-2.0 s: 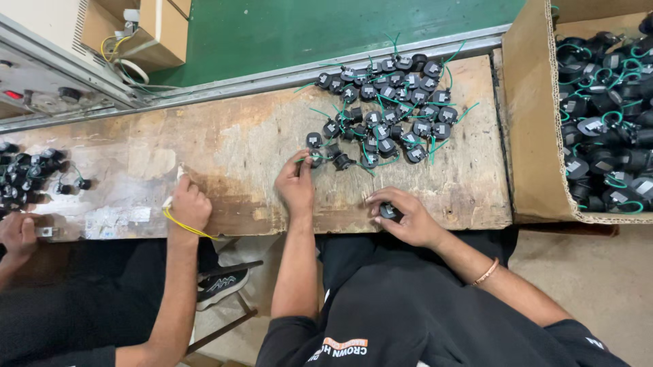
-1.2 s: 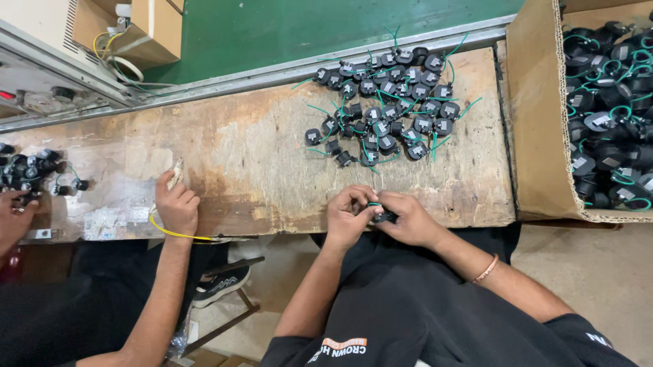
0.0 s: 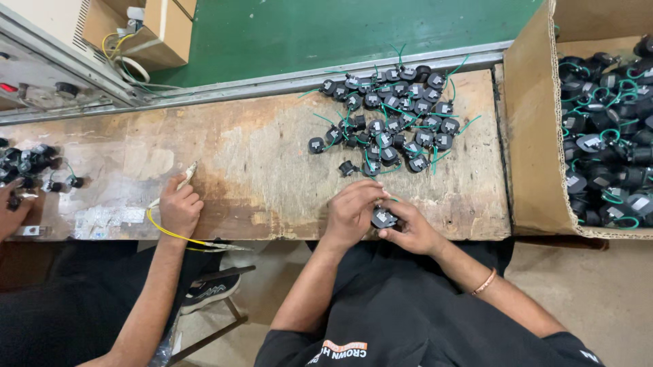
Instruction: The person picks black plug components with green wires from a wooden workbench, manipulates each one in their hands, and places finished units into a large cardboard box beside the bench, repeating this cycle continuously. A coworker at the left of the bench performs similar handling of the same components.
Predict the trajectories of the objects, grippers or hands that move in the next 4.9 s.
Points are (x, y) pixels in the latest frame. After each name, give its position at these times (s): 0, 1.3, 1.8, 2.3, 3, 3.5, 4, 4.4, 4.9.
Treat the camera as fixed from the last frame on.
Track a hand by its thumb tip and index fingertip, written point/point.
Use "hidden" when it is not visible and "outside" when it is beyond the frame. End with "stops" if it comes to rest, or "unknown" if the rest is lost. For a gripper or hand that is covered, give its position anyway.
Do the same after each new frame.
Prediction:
bunch of black plugs with looped green wires: (384, 218) (380, 229) (380, 223) (405, 210) (393, 223) (392, 221) (388, 224) (391, 223) (402, 212)
black plug with green wire: (384, 218) (373, 229) (376, 224) hidden hidden hidden hidden hidden hidden
black plug with green wire: (316, 145) (316, 145) (316, 145) (315, 141) (380, 222) (377, 217) (375, 225) (378, 223) (390, 212)
black plug with green wire: (348, 168) (348, 168) (348, 168) (348, 168) (348, 168) (348, 168) (348, 168) (348, 166) (317, 175)
left hand: (372, 198)/(381, 193) (369, 231)/(366, 223) (374, 215)/(369, 206) (330, 166)/(322, 136) (376, 203)/(381, 197) (374, 217)/(369, 212) (352, 185)/(345, 178) (351, 184)/(352, 157) (327, 181)/(319, 166)
right hand: (378, 234)/(375, 206) (367, 246)/(365, 219) (373, 238)/(371, 212) (393, 221)/(395, 208) (377, 237)/(377, 208) (378, 234)/(378, 209) (375, 235)/(371, 215) (376, 235)/(374, 215) (387, 225)/(384, 205)

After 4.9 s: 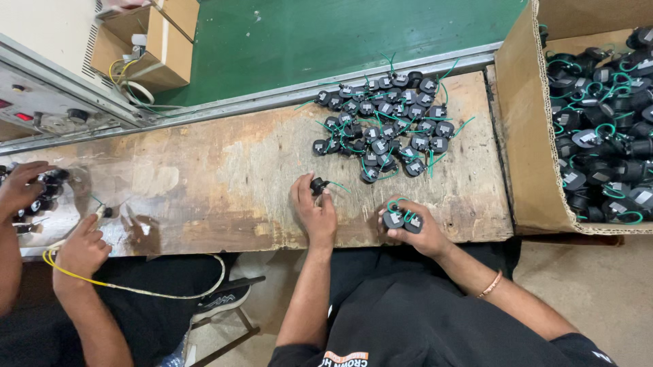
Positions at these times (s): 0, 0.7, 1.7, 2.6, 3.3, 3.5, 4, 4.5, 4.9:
bunch of black plugs with looped green wires: (402, 219) (402, 209) (405, 201) (401, 202) (395, 206) (395, 207) (394, 207) (392, 206) (380, 207)
black plug with green wire: (318, 186) (388, 222) hidden hidden hidden hidden hidden hidden hidden
black plug with green wire: (320, 147) (320, 147) (314, 154) (383, 206) hidden hidden hidden hidden hidden
black plug with green wire: hidden hidden hidden (308, 137) (308, 137) (308, 137) (304, 156) (308, 191) (363, 211)
black plug with green wire: hidden hidden hidden (328, 144) (314, 158) (310, 162) (302, 170) stops
left hand: (326, 192)/(316, 178) (377, 208)/(381, 202) (320, 166)/(316, 162) (378, 214)/(371, 208) (341, 174)/(326, 148) (321, 167)/(301, 155) (290, 160)/(286, 150) (297, 188)/(289, 181) (366, 198)/(365, 194)
right hand: (387, 234)/(384, 214) (399, 216)/(391, 197) (411, 204)/(400, 188) (390, 217)/(397, 189) (395, 218)/(397, 186) (394, 221)/(392, 190) (394, 219)/(390, 189) (395, 215)/(388, 188) (383, 222)/(372, 187)

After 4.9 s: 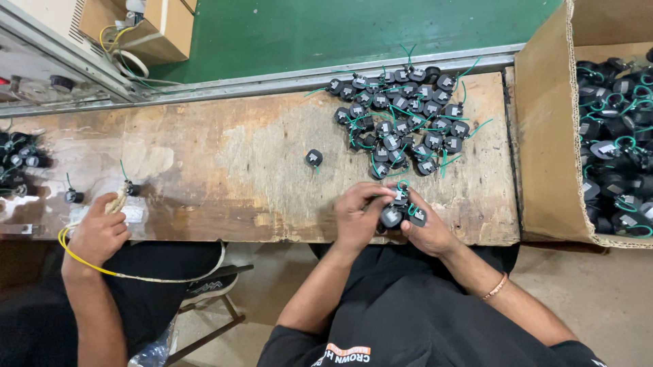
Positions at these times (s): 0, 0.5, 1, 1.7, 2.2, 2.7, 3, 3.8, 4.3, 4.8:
bunch of black plugs with looped green wires: (401, 208) (408, 199) (409, 204) (408, 208) (410, 207) (418, 208) (411, 209) stops
black plug with green wire: (313, 158) (313, 158) (313, 158) (319, 170) (398, 207) hidden hidden hidden hidden hidden
left hand: (387, 198)/(388, 193) (392, 213)/(393, 205) (391, 203)/(379, 198) (311, 173)/(311, 166) (397, 192)/(399, 186) (406, 205)/(410, 197) (399, 211)/(390, 207) (361, 183)/(356, 179) (358, 184)/(354, 178) (341, 185)/(337, 175)
right hand: (405, 225)/(391, 186) (392, 216)/(403, 179) (392, 223)/(404, 184) (397, 232)/(404, 185) (404, 231)/(397, 185) (411, 223)/(401, 189) (404, 224)/(398, 191) (417, 218)/(401, 188) (417, 225)/(403, 193) (415, 225)/(402, 193)

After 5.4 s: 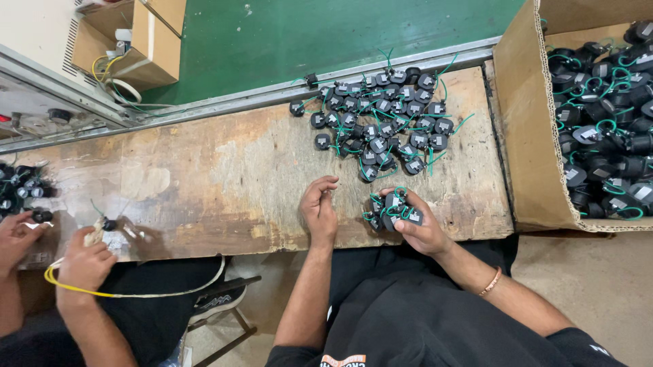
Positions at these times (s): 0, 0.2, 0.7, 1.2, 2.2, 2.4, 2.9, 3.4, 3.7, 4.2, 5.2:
bunch of black plugs with green wires: hidden hidden hidden hidden hidden hidden hidden hidden hidden (341, 194) (384, 223)
left hand: (328, 190)/(334, 187) (328, 194)/(334, 188) (328, 190)/(334, 188) (327, 193)/(334, 189) (322, 194)/(327, 193) (322, 193)/(326, 193) (315, 198)/(319, 196) (322, 199)/(322, 186) (339, 193)/(335, 177) (343, 194)/(343, 187) (350, 182)/(339, 172)
right hand: (398, 224)/(384, 193) (398, 224)/(384, 193) (398, 225)/(383, 194) (397, 224)/(384, 193) (397, 218)/(386, 191) (411, 224)/(403, 197) unknown

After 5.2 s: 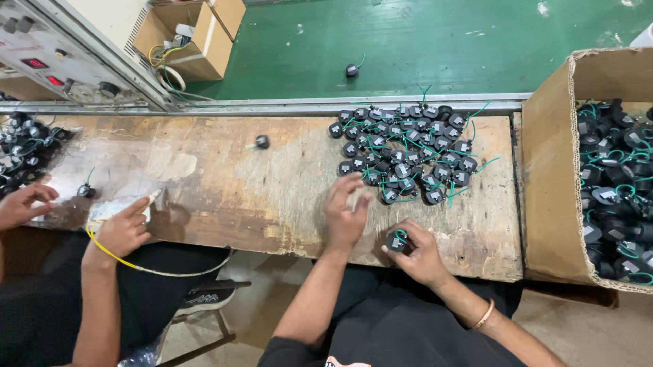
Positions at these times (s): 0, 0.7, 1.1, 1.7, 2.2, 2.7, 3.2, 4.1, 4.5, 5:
bunch of black plugs with green wires: (398, 242) (406, 239) (402, 235) (404, 236) (410, 239) (412, 241) (405, 245) (419, 257) (430, 257) (422, 254)
black plug with green wire: hidden (338, 186) (322, 187) (401, 235) (409, 240) hidden hidden hidden hidden hidden
black plug with green wire: hidden (350, 194) (350, 194) (350, 194) (350, 194) (337, 200) (392, 244) hidden hidden hidden
black plug with green wire: hidden hidden hidden (377, 182) (377, 182) (377, 182) (377, 182) (379, 180) (355, 206) (405, 249)
left hand: (372, 197)/(364, 185) (332, 200)/(339, 187) (319, 190)/(304, 178) (393, 237)/(397, 227) (339, 214)/(332, 203) (336, 196)/(330, 186) (400, 230)/(397, 221) (380, 198)/(376, 176) (370, 204)/(365, 191) (413, 238)/(412, 223)
right hand: (386, 250)/(391, 234) (395, 243)/(392, 227) (389, 245)/(392, 216) (391, 247)/(393, 224) (398, 248)/(398, 231) (400, 246)/(393, 241) (392, 258)/(394, 232) (396, 259)/(411, 254) (405, 260)/(418, 253) (399, 262)/(405, 238)

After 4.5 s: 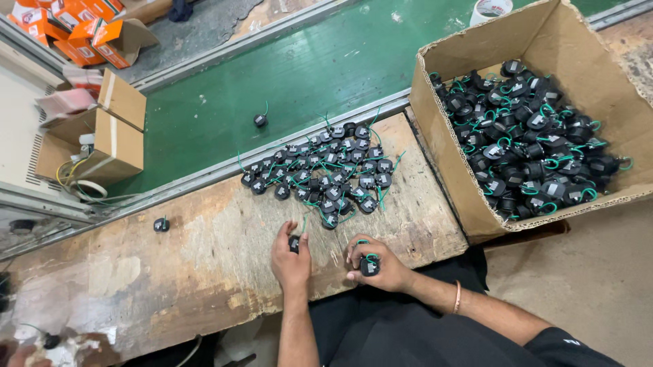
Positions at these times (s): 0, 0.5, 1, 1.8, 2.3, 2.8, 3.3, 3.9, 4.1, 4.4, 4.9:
bunch of black plugs with green wires: (369, 265) (363, 265) (359, 265) (374, 247) (370, 239) (359, 249) stops
black plug with green wire: (295, 244) (350, 266) (347, 266) hidden hidden hidden hidden hidden hidden hidden hidden
black plug with green wire: (330, 220) (330, 220) (330, 220) (323, 224) (312, 253) (347, 257) (344, 254) hidden hidden hidden hidden
black plug with green wire: hidden hidden hidden hidden hidden hidden hidden (263, 203) (270, 226) (348, 247) (344, 249)
left hand: (305, 237)/(296, 226) (349, 253)/(342, 241) (343, 256)/(331, 254) (332, 238)/(324, 220) (313, 251)/(316, 247) (333, 258)/(333, 253) (334, 252)/(321, 254) (276, 219)/(267, 207) (266, 228)/(263, 220) (333, 246)/(332, 241) (348, 256)/(333, 258)
right hand: (348, 278)/(358, 266) (348, 281)/(344, 255) (348, 281)/(342, 257) (371, 260)/(359, 245) (375, 247)/(360, 228) (353, 266)/(349, 242) (355, 260)/(350, 236) (359, 262)/(350, 241) (365, 254)/(354, 233) (366, 252)/(357, 227) (359, 258)/(356, 234)

